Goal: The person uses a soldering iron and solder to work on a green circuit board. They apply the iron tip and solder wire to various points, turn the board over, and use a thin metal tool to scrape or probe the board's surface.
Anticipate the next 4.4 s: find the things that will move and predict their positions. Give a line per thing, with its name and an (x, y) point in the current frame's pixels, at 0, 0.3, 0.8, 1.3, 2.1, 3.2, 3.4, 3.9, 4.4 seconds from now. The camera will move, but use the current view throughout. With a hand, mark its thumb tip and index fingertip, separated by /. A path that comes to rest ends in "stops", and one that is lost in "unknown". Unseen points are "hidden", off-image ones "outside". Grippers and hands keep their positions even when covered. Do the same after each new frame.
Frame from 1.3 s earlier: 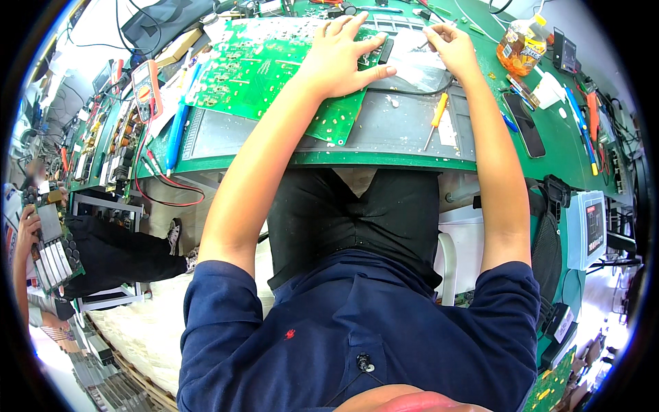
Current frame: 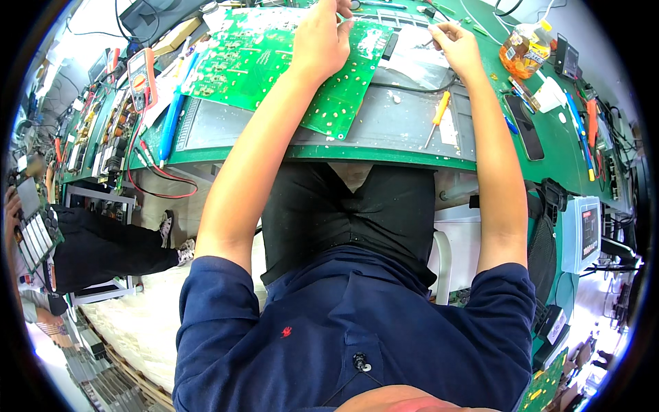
thin metal tool: (428, 42) (428, 43) (423, 51) (419, 58) (419, 58) (419, 58) (418, 60) hidden hidden
left hand: (347, 20)/(348, 12) (354, 29)/(355, 14) (382, 49)/(377, 35) (386, 56)/(384, 39) (388, 66)/(382, 35) (365, 33)/(354, 15) (352, 28)/(347, 20) (356, 34)/(346, 31) (356, 34)/(348, 32)
right hand: (427, 28)/(427, 31) (425, 28)/(427, 32) (415, 37)/(420, 39) (415, 36)/(419, 40) (415, 37)/(419, 41) (414, 37)/(420, 41) (403, 44)/(407, 36) (384, 63)/(387, 44) (391, 49)/(386, 47)

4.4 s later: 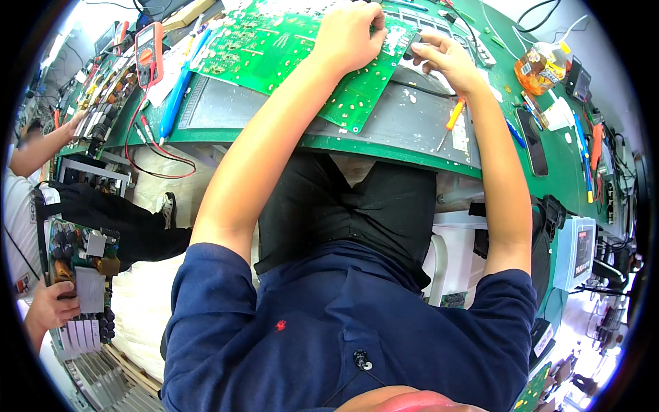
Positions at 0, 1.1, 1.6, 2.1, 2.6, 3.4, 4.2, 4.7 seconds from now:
left hand: (380, 29)/(372, 25) (381, 27)/(374, 23) (391, 29)/(384, 22) (392, 32)/(388, 25) (391, 30)/(387, 24) (390, 24)/(374, 26) (384, 22)/outside (395, 34)/outside
right hand: (412, 48)/(406, 45) (411, 43)/(408, 53) (416, 48)/(409, 51) (428, 40)/(421, 43) (441, 30)/(427, 27) (437, 48)/(441, 48) (430, 45)/(436, 45) (435, 47)/(438, 47)

